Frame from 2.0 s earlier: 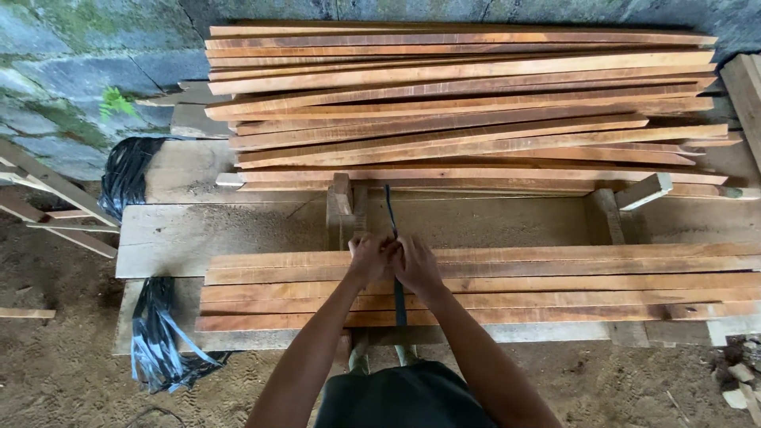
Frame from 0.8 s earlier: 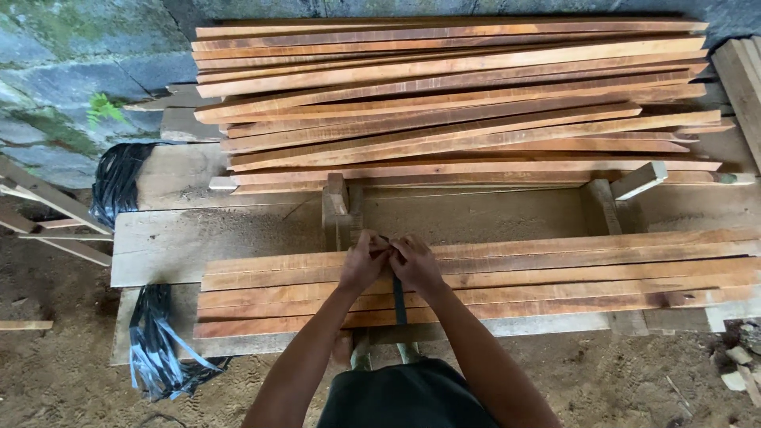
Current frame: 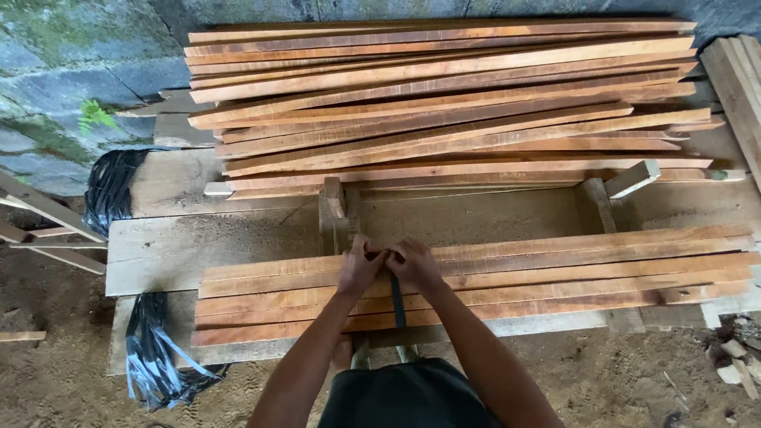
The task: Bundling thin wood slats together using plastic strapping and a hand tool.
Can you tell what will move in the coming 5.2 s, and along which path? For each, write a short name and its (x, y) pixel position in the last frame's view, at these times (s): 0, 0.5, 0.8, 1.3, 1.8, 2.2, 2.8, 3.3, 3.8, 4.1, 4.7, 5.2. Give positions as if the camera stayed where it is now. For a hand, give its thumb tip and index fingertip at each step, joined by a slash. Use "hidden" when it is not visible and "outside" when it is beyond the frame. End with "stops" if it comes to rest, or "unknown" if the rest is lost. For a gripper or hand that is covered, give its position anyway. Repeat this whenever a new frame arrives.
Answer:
black plastic strap: (396, 291) (394, 287) (394, 287) (394, 286) (393, 285) (392, 283) (392, 282) (393, 285) (391, 282) (387, 280) (384, 276) (390, 280)
left hand: (384, 250)/(368, 249) (385, 251)/(373, 248) (384, 253)/(383, 248) (395, 255)/(386, 247) (394, 255)/(382, 250) (384, 260)/(377, 259) (387, 260)/(381, 258) (393, 255)/(383, 261) (391, 248)/(384, 256) (389, 244)/(388, 256) (381, 246)/(379, 255) (347, 241)/(352, 243)
right hand: (392, 251)/(392, 252) (388, 254)/(403, 255) (391, 250)/(404, 254) (394, 251)/(402, 258) (391, 245)/(396, 241) (392, 238)/(395, 232) (394, 222)/(403, 208) (401, 226)/(406, 228) (387, 216)/(391, 220) (383, 206)/(386, 217) (389, 210)/(389, 221) (415, 204)/(420, 221)

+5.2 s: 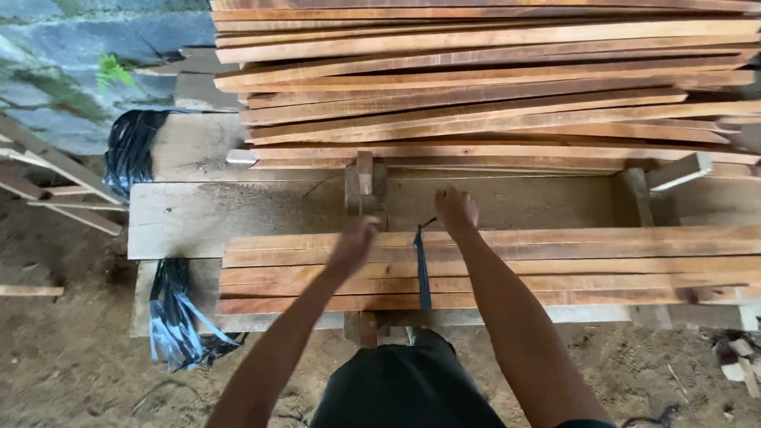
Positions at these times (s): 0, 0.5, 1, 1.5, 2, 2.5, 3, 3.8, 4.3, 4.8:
black plastic strap: hidden hidden hidden hidden hidden hidden hidden (286, 350) (410, 336) (474, 349)
left hand: (378, 225)/(380, 227) (345, 234)/(330, 226) (347, 253)/(333, 230) (345, 273)/(329, 242) (346, 297)/(329, 258) (299, 307)/(303, 269) (245, 311)/(225, 296) (297, 381)/(311, 377) (401, 392)/(403, 378) (458, 345)/(470, 337)
right hand: (444, 190)/(447, 208) (434, 225)/(439, 222) (434, 240)/(438, 232) (432, 265)/(447, 237) (428, 265)/(433, 247) (341, 282)/(363, 270) (339, 277)/(359, 265) (332, 316)/(340, 311) (437, 363)/(424, 359) (495, 363)/(485, 356)

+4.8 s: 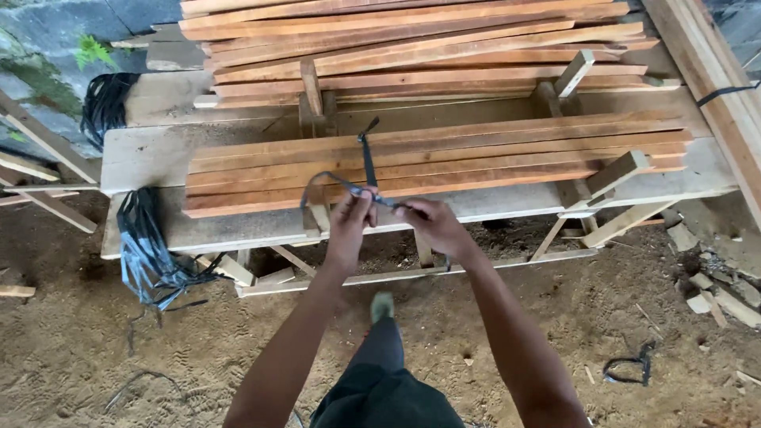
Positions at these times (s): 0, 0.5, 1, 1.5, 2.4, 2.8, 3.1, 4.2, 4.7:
black plastic strap: (383, 201) (398, 138) (419, 110) (423, 103) (482, 99) (490, 100) (517, 103) (478, 123) (480, 126)
left hand: (365, 191)/(378, 191) (350, 133)/(359, 134) (349, 102)/(358, 104) (390, 99)/(399, 101) (465, 101)/(467, 106) (454, 106)/(459, 109) (485, 147)/(467, 136) (498, 191)/(498, 149) (501, 225)/(514, 210)
right hand: (402, 212)/(396, 213) (443, 147)/(441, 147) (472, 120)/(478, 124) (500, 110)/(502, 112) (510, 99)/(507, 98) (535, 97)/(531, 91) (548, 87)/(545, 90) (505, 120)/(502, 124) (514, 118)/(509, 121)

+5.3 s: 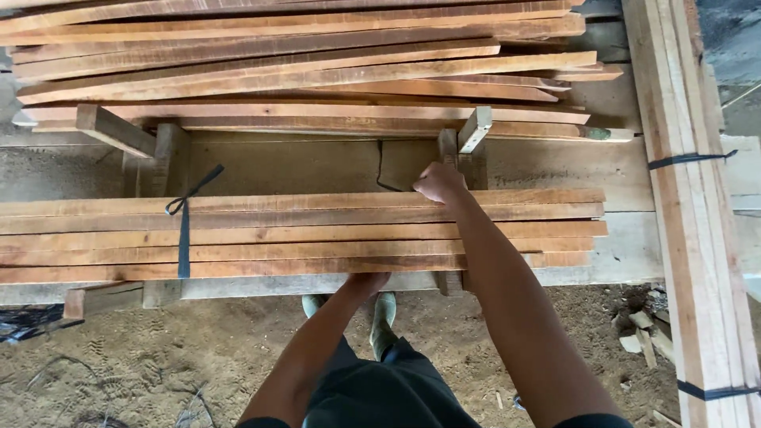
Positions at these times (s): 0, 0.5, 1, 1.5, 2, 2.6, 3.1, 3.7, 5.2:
black plastic strap: (383, 181) (376, 191) (422, 188) (422, 226) (433, 230) (435, 270) (423, 239) (417, 226) (426, 238)
left hand: (395, 273)/(390, 264) (401, 268)/(396, 258) (398, 282)/(405, 273) (409, 300)/(398, 308) (410, 310)/(412, 302) (436, 258)/(436, 259) (422, 206)/(429, 212) (407, 177)/(422, 176) (441, 199)/(427, 207)
right hand: (418, 188)/(421, 195) (414, 194)/(421, 198) (419, 179)/(430, 178) (449, 169)/(442, 178) (435, 261)/(434, 254) (432, 249)/(439, 261) (460, 162)/(426, 192) (434, 172)/(438, 160) (443, 189)/(443, 192)

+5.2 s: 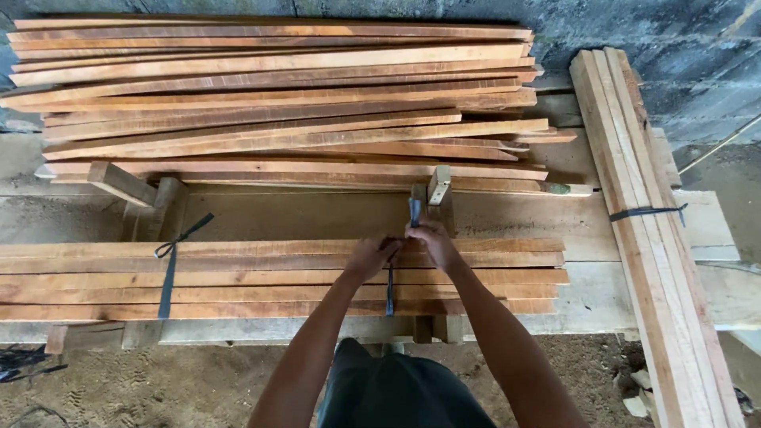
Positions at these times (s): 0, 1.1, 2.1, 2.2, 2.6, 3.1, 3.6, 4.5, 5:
left hand: (405, 239)/(394, 246) (389, 222)/(389, 238) (393, 235)/(387, 237) (394, 236)/(387, 235) (394, 235)/(386, 236) (395, 234)/(386, 240) (390, 217)/(394, 222) (388, 248)/(396, 254) (393, 252)/(398, 257)
right hand: (406, 230)/(406, 233) (396, 234)/(393, 230) (399, 230)/(399, 221) (399, 230)/(399, 220) (402, 212)/(402, 211) (400, 221)/(404, 221) (402, 215)/(405, 214) (400, 202)/(393, 208) (387, 200)/(392, 211)

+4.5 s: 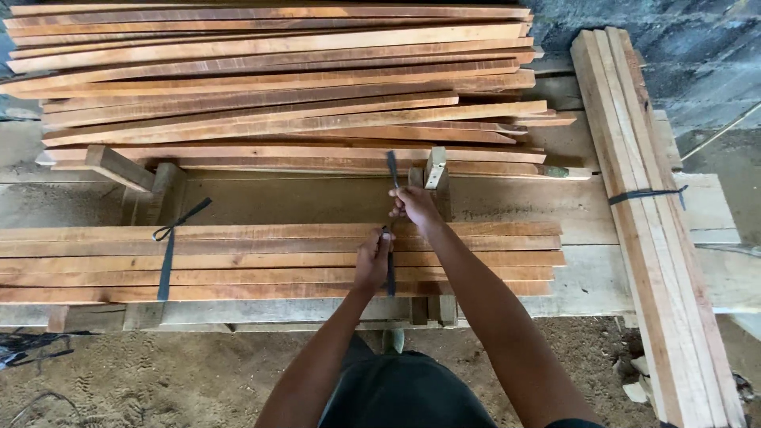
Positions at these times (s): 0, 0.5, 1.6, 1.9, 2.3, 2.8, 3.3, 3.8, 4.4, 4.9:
black plastic strap: (391, 257) (390, 267) (389, 266) (382, 275) (380, 269) stops
left hand: (384, 235)/(393, 240) (389, 238)/(395, 243) (386, 241)/(394, 245) (376, 243)/(386, 250) (382, 232)/(384, 240) (375, 241)/(383, 246) (377, 235)/(386, 239) (374, 239)/(380, 249) (373, 238)/(377, 247) (374, 229)/(381, 237)
right hand: (398, 189)/(391, 195) (386, 188)/(390, 199) (384, 186)/(388, 196) (365, 195)/(372, 203) (368, 195)/(372, 206) (375, 186)/(380, 198) (369, 193)/(374, 205) (379, 189)/(384, 200) (369, 196)/(374, 205) (375, 189)/(380, 198)

